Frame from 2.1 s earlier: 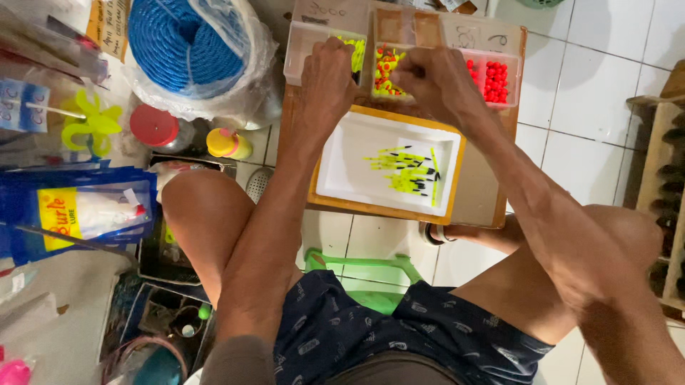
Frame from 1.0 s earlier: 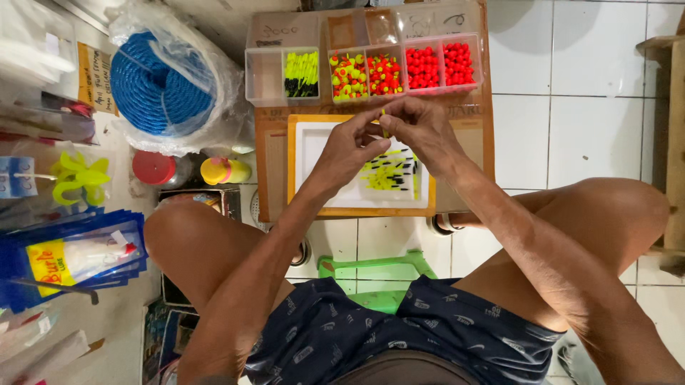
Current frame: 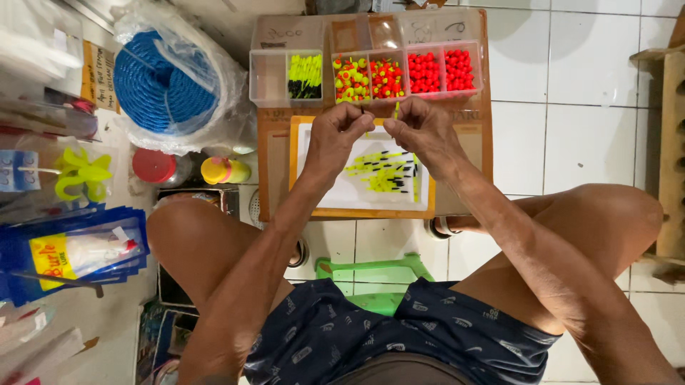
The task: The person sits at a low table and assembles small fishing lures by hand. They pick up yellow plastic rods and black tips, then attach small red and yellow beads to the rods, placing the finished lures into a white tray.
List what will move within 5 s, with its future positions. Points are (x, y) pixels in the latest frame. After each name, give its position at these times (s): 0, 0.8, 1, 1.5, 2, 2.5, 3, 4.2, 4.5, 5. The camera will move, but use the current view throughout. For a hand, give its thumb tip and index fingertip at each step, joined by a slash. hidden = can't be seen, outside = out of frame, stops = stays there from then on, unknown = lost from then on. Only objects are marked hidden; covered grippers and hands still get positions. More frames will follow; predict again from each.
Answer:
yellow rod with black tip: (397, 110) (399, 112) (399, 112) (398, 113) (394, 113) (393, 117) (370, 110) hidden hidden hidden
left hand: (368, 117)/(372, 121) (376, 124)/(377, 124) (379, 126)/(378, 128) (377, 118)/(377, 125) (378, 125)/(368, 130) (326, 86)/(309, 97) (285, 78)/(291, 75) (345, 107)/(342, 116) (345, 121)/(340, 126) (380, 122)/(378, 118)
right hand: (383, 121)/(393, 126) (393, 108)/(394, 120) (386, 118)/(398, 124) (390, 110)/(395, 127) (387, 113)/(392, 131) (385, 120)/(398, 134) (364, 113)/(377, 125) (376, 158)/(381, 155) (384, 161)/(379, 158) (380, 133)/(383, 129)

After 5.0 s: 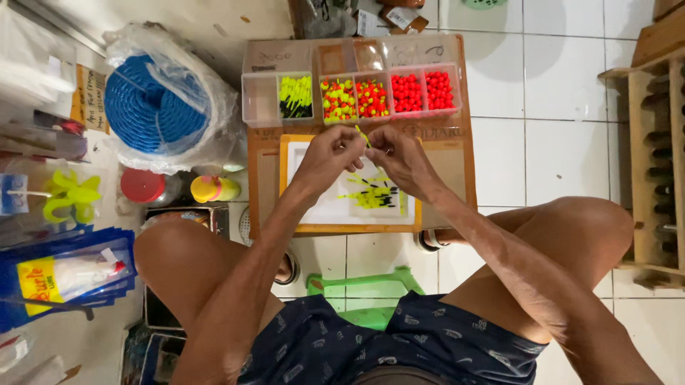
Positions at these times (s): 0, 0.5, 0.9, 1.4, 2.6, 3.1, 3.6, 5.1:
yellow rod with black tip: hidden hidden (359, 168) (342, 164) (319, 118) hidden hidden hidden
yellow rod with black tip: hidden hidden hidden (367, 153) (380, 134) (383, 126) (388, 122) (391, 117)
left hand: (364, 141)/(362, 138) (373, 159)/(368, 144) (362, 154)/(361, 133) (345, 143)/(346, 133) (325, 115)/(335, 115) (315, 100)/(311, 115) (304, 88)/(286, 103) (351, 153)/(348, 147)
right hand: (365, 152)/(367, 148) (369, 153)/(369, 149) (369, 153)/(365, 151) (375, 159)/(370, 157) (373, 142)/(380, 140) (379, 131)/(382, 136) (385, 128)/(389, 134) (390, 127)/(393, 124)

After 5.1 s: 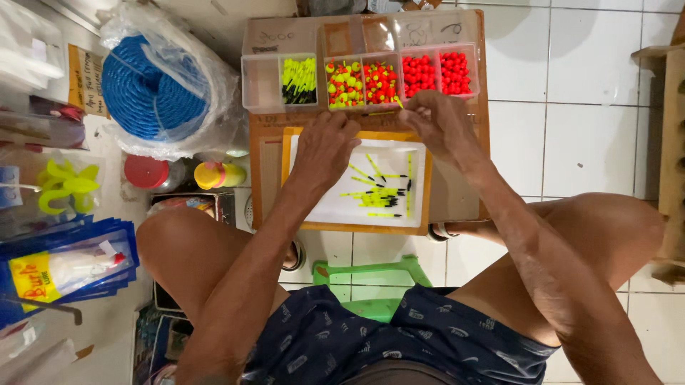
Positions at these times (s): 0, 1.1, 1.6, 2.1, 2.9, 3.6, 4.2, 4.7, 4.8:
yellow rod with black tip: (380, 112) (355, 119) hidden hidden hidden hidden hidden hidden hidden
yellow rod with black tip: (400, 104) hidden hidden hidden (387, 114) (386, 115) (362, 111) hidden hidden
left hand: (357, 142)/(354, 135) (339, 131)/(344, 125) (329, 115)/(333, 112) (308, 94)/(307, 90) (304, 86)/(291, 93) (287, 80)/(288, 93) (296, 77)/(294, 74) (257, 56)/(264, 55) (261, 61)/(268, 60)
right hand: (400, 115)/(403, 110) (396, 129)/(377, 122) (392, 116)/(389, 119) (382, 107)/(370, 101) (378, 122)/(391, 122) (380, 113)/(389, 122) (356, 103)/(365, 115) (300, 65)/(307, 60) (321, 61)/(313, 53)

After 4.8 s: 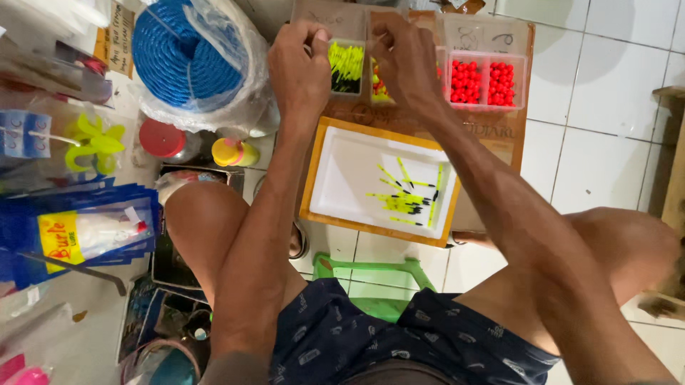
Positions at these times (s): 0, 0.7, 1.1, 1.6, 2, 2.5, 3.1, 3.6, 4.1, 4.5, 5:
yellow rod with black tip: hidden hidden hidden hidden (417, 141) (410, 130) (409, 131) (403, 133) (403, 132) (407, 134) (406, 138)
yellow rod with black tip: hidden hidden hidden (413, 148) (424, 130) (430, 126) (437, 127) (434, 128) (433, 129) stops
left hand: (319, 37)/(326, 38) (388, 113)/(386, 120) (388, 118)/(391, 127) (417, 154)/(413, 139) (422, 127)/(421, 129) (417, 131)/(416, 129) (417, 122)/(407, 132) (420, 133)/(401, 132) (416, 128)/(402, 131) stops
right hand: (379, 47)/(372, 37) (410, 181)/(398, 174) (409, 174)/(401, 163) (404, 160)/(410, 146) (421, 138)/(421, 135) (421, 136)/(430, 133) (430, 129)/(436, 137) (423, 137)/(435, 136) (423, 137)/(436, 136) (429, 131)/(432, 143) (427, 133)/(430, 146)

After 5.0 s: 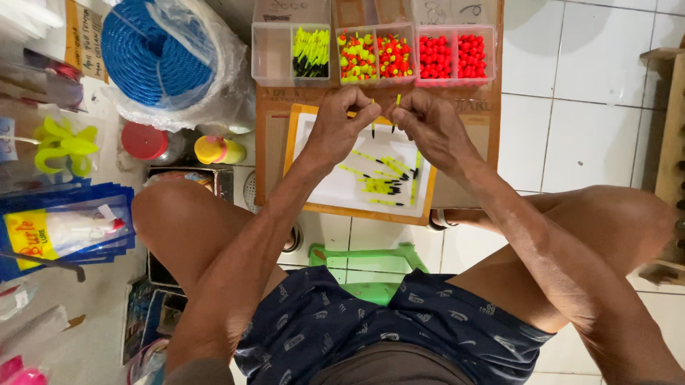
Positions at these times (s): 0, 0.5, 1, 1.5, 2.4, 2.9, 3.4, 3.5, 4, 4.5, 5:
yellow rod with black tip: (372, 118) (369, 117) (371, 118) (371, 120) (346, 94) (293, 32) hidden hidden hidden hidden hidden
yellow rod with black tip: (396, 111) (393, 118) (394, 109) (393, 107) (397, 110) (402, 106) (399, 107) (399, 107) (395, 111) (330, 61) (315, 51)
left hand: (380, 104)/(373, 114) (381, 107)/(370, 111) (385, 111)/(371, 112) (384, 109)/(371, 112) (348, 80)/(351, 79) (300, 36)/(301, 36) (308, 48)/(301, 45) (308, 49)/(303, 47) (393, 100)/(407, 105) (339, 60)/(331, 71) (326, 65)/(330, 49)
right hand: (393, 112)/(398, 124) (383, 123)/(392, 126) (387, 120)/(400, 118) (386, 117)/(395, 119) (390, 110)/(404, 116) (395, 105)/(407, 114) (392, 108)/(405, 115) (392, 108)/(407, 115) (388, 113)/(396, 124) (380, 165)/(392, 161) (385, 150)/(376, 148)

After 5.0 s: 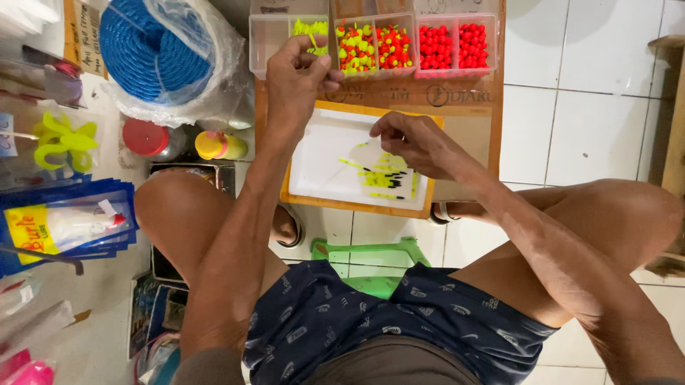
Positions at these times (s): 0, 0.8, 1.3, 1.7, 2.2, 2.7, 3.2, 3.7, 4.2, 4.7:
yellow rod with black tip: hidden hidden hidden (382, 115) (405, 86) (406, 89) (401, 95) (391, 101) (382, 107) (394, 94)
yellow rod with black tip: hidden hidden (356, 162) (356, 162) hidden hidden hidden hidden (362, 111) (370, 94)
left hand: (325, 58)/(329, 41) (315, 46)/(304, 64) (318, 30)/(301, 48) (317, 40)/(307, 31) (367, 164)/(365, 152) (348, 165)/(357, 166) (346, 152)/(357, 154) (366, 136)/(369, 140) (356, 87)/(360, 90) (366, 103)/(369, 80)
right hand: (385, 143)/(376, 141) (366, 147)/(360, 149) (377, 127)/(364, 126) (383, 119)/(377, 118) (401, 96)/(394, 92) (394, 98)/(412, 102) (397, 99)/(404, 110) (386, 121)/(390, 127) (383, 115)/(382, 118) (388, 105)/(391, 107)

